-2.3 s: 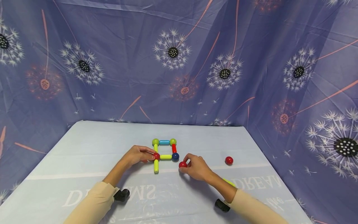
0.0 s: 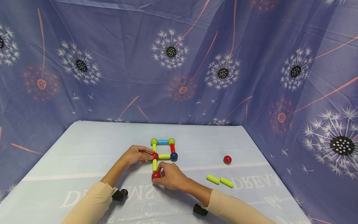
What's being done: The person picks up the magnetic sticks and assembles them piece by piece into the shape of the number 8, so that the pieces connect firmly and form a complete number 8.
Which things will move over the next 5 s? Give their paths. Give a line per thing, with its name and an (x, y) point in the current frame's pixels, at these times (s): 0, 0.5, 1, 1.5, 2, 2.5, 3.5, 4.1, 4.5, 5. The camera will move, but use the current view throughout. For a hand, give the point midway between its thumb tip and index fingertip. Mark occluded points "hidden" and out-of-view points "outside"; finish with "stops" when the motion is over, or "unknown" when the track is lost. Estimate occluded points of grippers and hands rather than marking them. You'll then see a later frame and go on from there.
left hand: (153, 156) (153, 156) (153, 156) (153, 155) (153, 155) (153, 156) (155, 173) (154, 176) stops
right hand: (154, 181) (154, 180) (154, 180) (154, 180) (155, 179) (161, 178) (194, 169) (207, 173) (213, 179) (214, 183)

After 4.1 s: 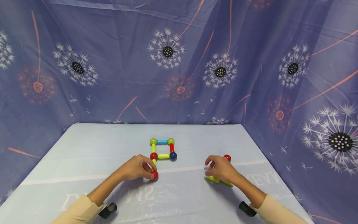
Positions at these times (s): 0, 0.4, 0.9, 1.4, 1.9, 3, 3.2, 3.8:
lime-green magnetic stick: (213, 179) (213, 179) (211, 178) (210, 177) (201, 174) (181, 170) (177, 170) (169, 174)
right hand: (207, 172) (213, 179) (213, 183) (211, 182) (202, 177) (179, 173) (176, 173) (167, 178)

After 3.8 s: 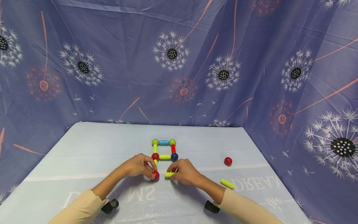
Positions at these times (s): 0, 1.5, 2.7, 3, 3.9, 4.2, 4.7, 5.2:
right hand: (169, 178) (164, 179) (173, 173) (182, 168) (213, 156) (221, 153) (227, 156) (228, 160)

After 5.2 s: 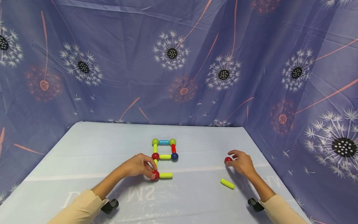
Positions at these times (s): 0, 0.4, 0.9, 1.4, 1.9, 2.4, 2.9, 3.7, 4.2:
red magnetic ball: (228, 161) (228, 161) (228, 162) (226, 160) (216, 160) (205, 162) (194, 164) (186, 169) (181, 172)
right hand: (228, 160) (228, 161) (228, 162) (226, 161) (216, 160) (204, 162) (193, 167) (184, 172) (179, 175)

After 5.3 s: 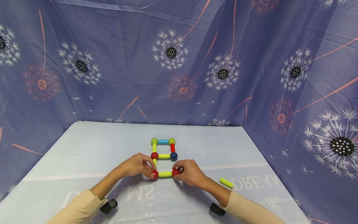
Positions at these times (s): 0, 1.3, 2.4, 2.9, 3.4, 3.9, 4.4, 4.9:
lime-green magnetic stick: (227, 183) (227, 183) (227, 183) (227, 183) (226, 183) (225, 183) (219, 178) (209, 172)
right hand: (173, 176) (191, 169) (217, 175) (222, 183) (225, 186) (225, 185) (217, 180) (208, 174)

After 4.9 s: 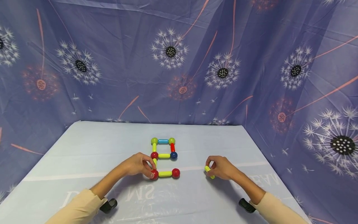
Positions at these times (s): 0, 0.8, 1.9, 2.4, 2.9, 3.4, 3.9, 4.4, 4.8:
lime-green magnetic stick: (209, 172) (202, 169) (185, 161) (181, 161) (177, 162) stops
right hand: (208, 174) (200, 170) (183, 161) (179, 161) (176, 161) stops

